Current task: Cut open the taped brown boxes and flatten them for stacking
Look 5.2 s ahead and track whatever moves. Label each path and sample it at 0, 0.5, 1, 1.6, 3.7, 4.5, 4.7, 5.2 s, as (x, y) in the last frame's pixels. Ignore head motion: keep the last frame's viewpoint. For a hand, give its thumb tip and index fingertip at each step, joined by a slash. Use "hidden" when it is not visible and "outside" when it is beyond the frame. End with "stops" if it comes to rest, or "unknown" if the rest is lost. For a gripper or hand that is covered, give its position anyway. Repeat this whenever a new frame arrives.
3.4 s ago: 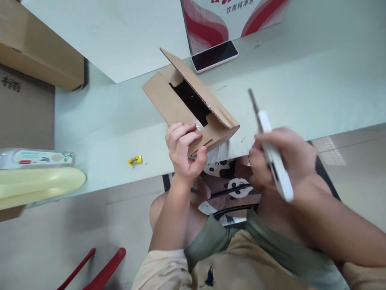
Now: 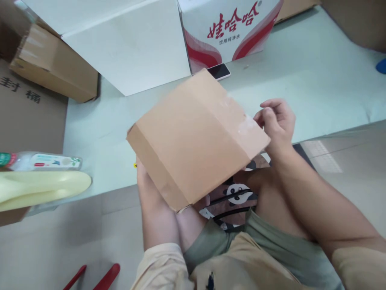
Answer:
small brown cardboard box: (196, 139) (216, 171) (216, 146) (215, 119) (224, 118) outside outside outside
right hand: (265, 108)/(256, 109) (235, 127)/(239, 130) (263, 99)/(235, 114) (245, 116)/(238, 118) (252, 146)/(247, 144) outside/(330, 6) (286, 69)/(273, 78) (214, 241)/(215, 241)

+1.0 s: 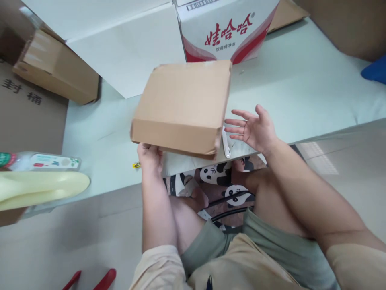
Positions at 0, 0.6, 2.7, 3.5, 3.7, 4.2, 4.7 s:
small brown cardboard box: (213, 147) (212, 121) (221, 120) outside (291, 11) stops
right hand: (256, 101)/(231, 116) (240, 118)/(234, 120) (246, 145)/(242, 144) outside/(315, 18) (278, 74)/(267, 82) (212, 240)/(212, 240) (229, 274)/(218, 260)

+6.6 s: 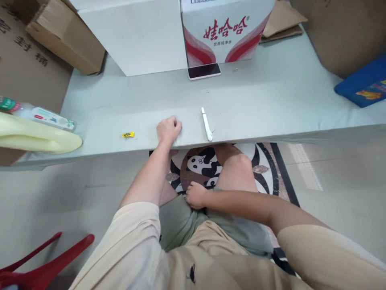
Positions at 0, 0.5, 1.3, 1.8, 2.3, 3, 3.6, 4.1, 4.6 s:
small brown cardboard box: (68, 40) (68, 40) (68, 40) (68, 40) (68, 40) (68, 40) (68, 40) (76, 52) hidden
left hand: (177, 122)/(177, 126) (177, 123)/(177, 127) (177, 123)/(177, 127) (177, 123)/(176, 128) (165, 120)/(159, 129) (131, 126)/(126, 118) (106, 131)/(96, 123) (98, 131)/(89, 126) (98, 129)/(90, 125)
right hand: (189, 205)/(189, 201) (184, 164)/(184, 169) (183, 153)/(184, 159) (182, 154)/(184, 153) (182, 160)/(185, 160) (157, 168)/(169, 174) (95, 92)/(96, 96) (34, 58)/(40, 54) unknown

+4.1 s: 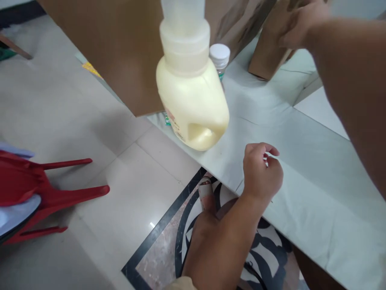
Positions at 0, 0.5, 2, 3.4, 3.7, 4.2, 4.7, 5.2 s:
small brown cardboard box: (274, 40) hidden (378, 215) (344, 209) (344, 200) (343, 198) (342, 198) (356, 151)
left hand: (267, 162)/(275, 157) (280, 168)/(290, 166) unknown

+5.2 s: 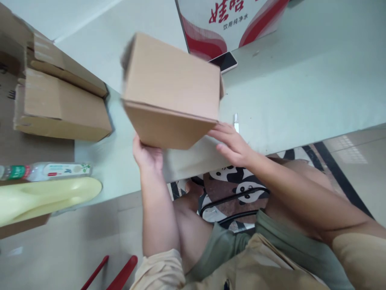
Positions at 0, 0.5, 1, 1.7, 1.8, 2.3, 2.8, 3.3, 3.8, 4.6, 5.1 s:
white utility knife: (236, 127) (236, 127) (236, 127) (226, 129) (229, 100) (241, 160) (232, 173) (220, 174) (258, 153) (229, 116) (227, 121)
small brown cardboard box: (172, 93) (201, 98) (176, 123) (176, 124) (178, 123) (175, 122) (176, 124) (177, 121) (178, 124) (177, 124) (175, 114)
left hand: (139, 130)/(143, 126) (190, 136)/(194, 139) (183, 146)/(194, 137) (178, 147)/(190, 135) (181, 148)/(192, 134) (183, 151)/(188, 136) (183, 151)/(190, 142) (184, 151)/(191, 147) (181, 151)/(186, 143) (177, 154)/(183, 152) (153, 145)/(157, 142)
right hand: (216, 146)/(200, 131) (227, 141)/(216, 111) (210, 156)/(195, 137) (228, 122)/(216, 116) (230, 116)/(224, 108) (217, 153)/(214, 145) (215, 158)/(214, 168) (206, 162)/(204, 167) (230, 140)/(222, 139) (215, 143)/(213, 140) (215, 140)/(217, 129)

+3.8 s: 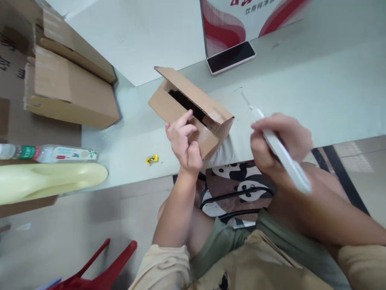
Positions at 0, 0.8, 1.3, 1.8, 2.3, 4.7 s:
white utility knife: (279, 148) (243, 110) (241, 115) stops
small brown cardboard box: (192, 113) (191, 113) (188, 103) (196, 101) (205, 96) (190, 114)
left hand: (193, 141)/(198, 134) (189, 145)/(195, 143) (162, 135)/(166, 131) (164, 133)/(168, 129) (185, 131)/(176, 123) (143, 120)/(155, 121)
right hand: (248, 133)/(239, 132) (225, 137)/(222, 135) (227, 134)/(230, 122) (222, 130)/(236, 102) (226, 124)/(248, 91) (272, 91)/(239, 107)

